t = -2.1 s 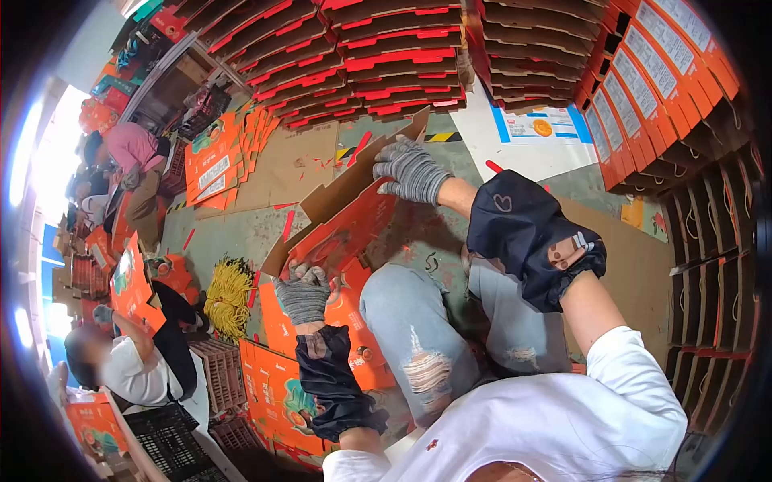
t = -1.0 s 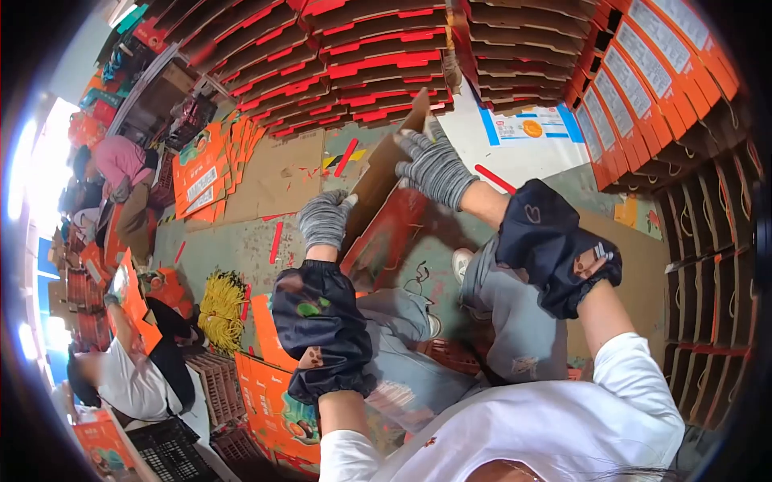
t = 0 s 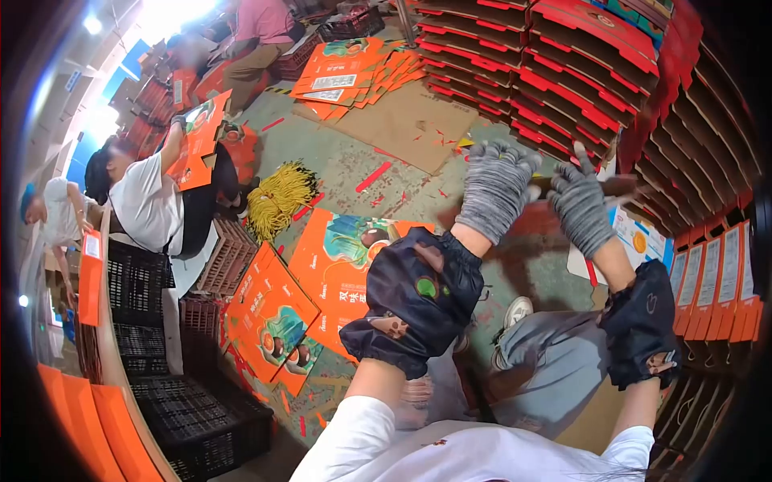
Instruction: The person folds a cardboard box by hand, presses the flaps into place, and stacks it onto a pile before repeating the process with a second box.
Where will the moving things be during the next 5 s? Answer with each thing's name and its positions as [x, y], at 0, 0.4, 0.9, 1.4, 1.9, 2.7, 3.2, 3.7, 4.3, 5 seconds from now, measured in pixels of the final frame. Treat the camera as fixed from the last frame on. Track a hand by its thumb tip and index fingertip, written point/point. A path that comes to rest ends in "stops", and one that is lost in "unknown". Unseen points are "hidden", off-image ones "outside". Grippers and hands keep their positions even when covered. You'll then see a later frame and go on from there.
orange printed cardboard box: [540, 205] [528, 233] [502, 232] [524, 219] [531, 220] [536, 221] [535, 239] [530, 256] [532, 262] [523, 269]
left hand: [532, 186]/[534, 159] [538, 214]/[523, 201] [487, 204]/[464, 189] [548, 253]/[571, 213] [517, 256]/[544, 212] [534, 214]/[543, 181] [482, 195]/[485, 189] [497, 228]/[502, 211] [499, 247]/[502, 208] [493, 303]/[512, 230]
right hand: [557, 197]/[554, 194] [554, 238]/[548, 222] [550, 230]/[566, 234] [548, 221]/[570, 231] [610, 192]/[617, 182] [590, 212]/[598, 197] [603, 231]/[604, 215] [594, 240]/[588, 230] [575, 264]/[585, 230] [565, 263]/[574, 240]

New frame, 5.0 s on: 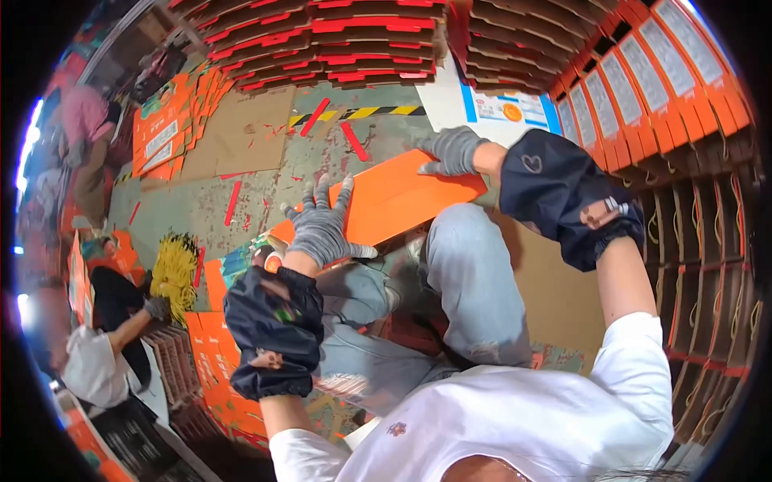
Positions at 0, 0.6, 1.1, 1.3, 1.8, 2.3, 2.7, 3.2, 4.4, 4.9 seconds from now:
orange printed cardboard box: [396, 202] [402, 151] [476, 124] [499, 128] [518, 159] [533, 130] [535, 124] stops
orange printed cardboard box: [227, 275] [227, 275] [227, 275] [227, 275] [227, 275] [227, 275] [227, 275] [281, 297] [259, 257] [357, 162]
left hand: [370, 257]/[347, 179] [403, 169]/[361, 101] [473, 146]/[457, 62] [450, 117]/[444, 65] [392, 107]/[376, 68] [357, 114]/[342, 75] [274, 246]/[266, 232] [267, 369]/[275, 359] [336, 261]/[322, 252] [283, 177]/[240, 156]
right hand: [423, 175]/[423, 148] [492, 188]/[490, 182] [568, 220]/[568, 208] [571, 234]/[573, 223] [536, 197]/[536, 195] [541, 156]/[546, 155] [528, 174]/[529, 173] [526, 188]/[528, 186] [265, 317]/[237, 291] [459, 139]/[454, 126]

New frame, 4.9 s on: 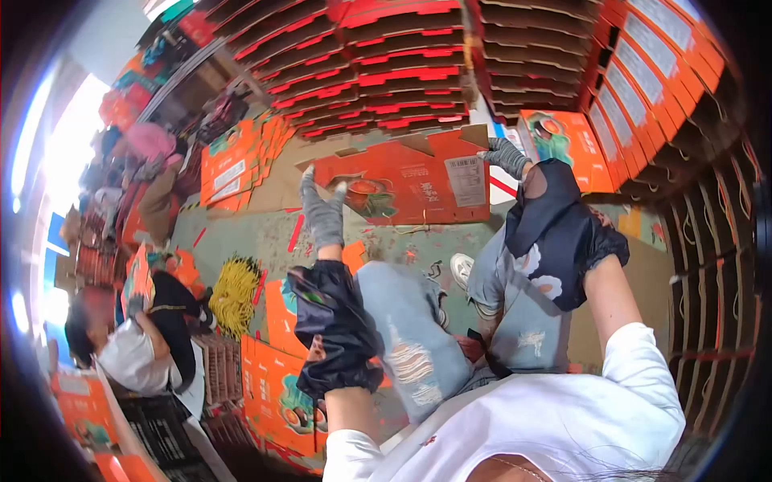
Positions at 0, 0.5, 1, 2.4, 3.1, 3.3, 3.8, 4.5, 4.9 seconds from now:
orange printed cardboard box: [398, 181] [419, 177] [412, 203] [455, 189] [446, 189] [448, 177] [455, 180] [457, 189] [450, 199]
left hand: [342, 184]/[311, 168] [410, 150]/[362, 151] [380, 157]/[367, 158] [419, 181]/[406, 172] [390, 177]/[384, 169] [436, 169]/[438, 143] [448, 192]/[447, 168] [450, 191]/[450, 170] [374, 195]/[374, 190]
right hand: [477, 158]/[473, 150] [484, 170]/[478, 159] [466, 233]/[446, 195] [472, 193]/[480, 176] [461, 180]/[475, 173] [451, 174]/[469, 171] [499, 121]/[497, 103] [498, 165]/[503, 147] [497, 168]/[499, 147]

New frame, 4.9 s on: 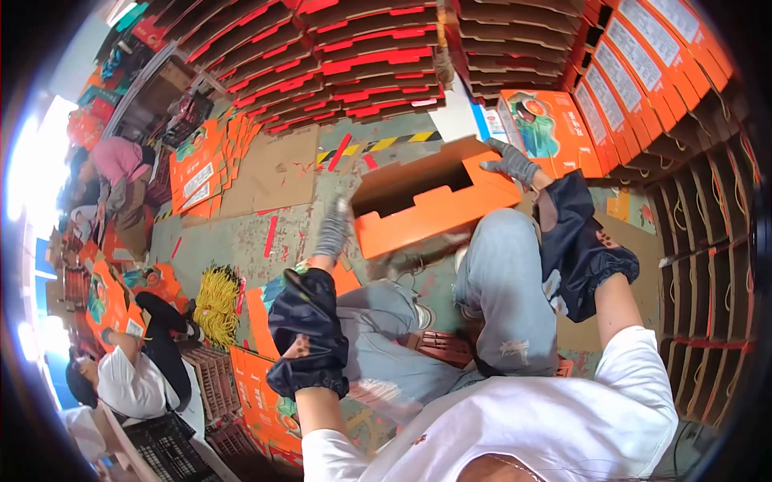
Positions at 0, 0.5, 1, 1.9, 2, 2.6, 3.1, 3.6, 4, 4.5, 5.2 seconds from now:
orange printed cardboard box: [428, 202] [445, 200] [447, 201] [419, 215] [417, 197] [445, 128] [563, 131] [555, 118] stops
orange printed cardboard box: [263, 313] [263, 313] [263, 313] [263, 313] [263, 313] [263, 313] [263, 313] [263, 313] [263, 313] [263, 313] [277, 334]
left hand: [344, 203]/[345, 196] [372, 226]/[370, 199] [387, 232]/[368, 193] [400, 279]/[382, 217] [389, 263]/[369, 213] [351, 178]/[321, 131] [362, 137]/[338, 112] [371, 149]/[344, 122] [308, 206]/[279, 177] [342, 384]/[351, 372] [335, 349]/[350, 340]
right hand: [481, 166]/[482, 140] [462, 188]/[439, 166] [462, 192]/[452, 154] [442, 181]/[442, 145] [473, 154]/[482, 129] [540, 184]/[537, 171] [585, 186]/[581, 182] [572, 168]/[571, 170] [549, 204]/[542, 206] [471, 147]/[464, 151] [405, 217]/[403, 214]

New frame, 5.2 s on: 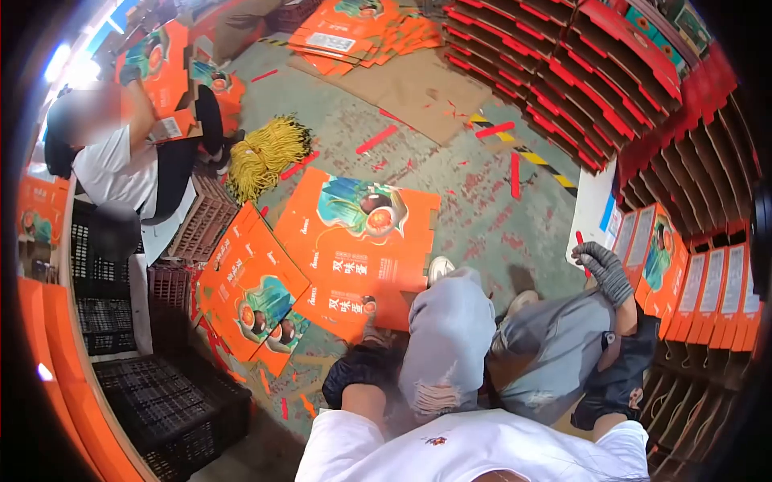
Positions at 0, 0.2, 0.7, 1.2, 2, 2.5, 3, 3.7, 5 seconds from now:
orange printed cardboard box: [359, 247] [385, 250] [503, 374] [654, 377] [639, 370] [627, 360] [614, 307] [602, 212] [608, 244]
left hand: [377, 295]/[393, 296] [377, 307]/[399, 301] [404, 306]/[408, 294] [484, 355]/[491, 321] [502, 338]/[502, 304] [512, 332]/[518, 312] [542, 251]/[563, 283] [524, 138]/[542, 156] [563, 199]/[573, 185]
right hand: [584, 258]/[579, 252] [583, 260]/[579, 253] [587, 283]/[586, 271] [632, 290]/[651, 273] [661, 306]/[668, 297] [621, 315]/[627, 296] [613, 272]/[614, 251] [629, 210]/[633, 206] [593, 263]/[606, 251]

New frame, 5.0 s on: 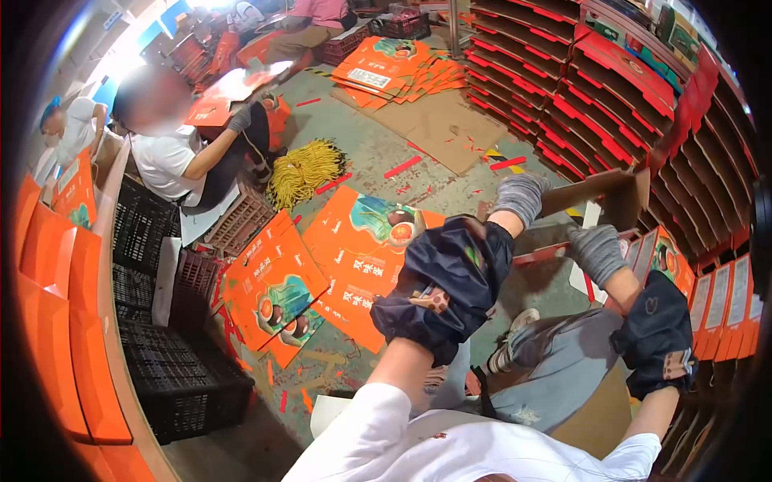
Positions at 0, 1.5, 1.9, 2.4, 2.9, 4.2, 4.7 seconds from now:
orange printed cardboard box: [567, 223] [556, 237] [552, 242] [552, 239] [551, 247] [548, 256] [541, 254]
left hand: [535, 197]/[546, 187] [544, 232]/[547, 212] [538, 234]/[540, 216] [538, 236]/[537, 211] [540, 245]/[543, 220] [512, 244]/[528, 220] [517, 246]/[518, 206]
right hand: [564, 250]/[577, 240] [599, 242]/[596, 236] [607, 225]/[607, 215] [599, 235]/[612, 215] [608, 252]/[610, 233] [591, 272]/[588, 241] [578, 276]/[587, 242]

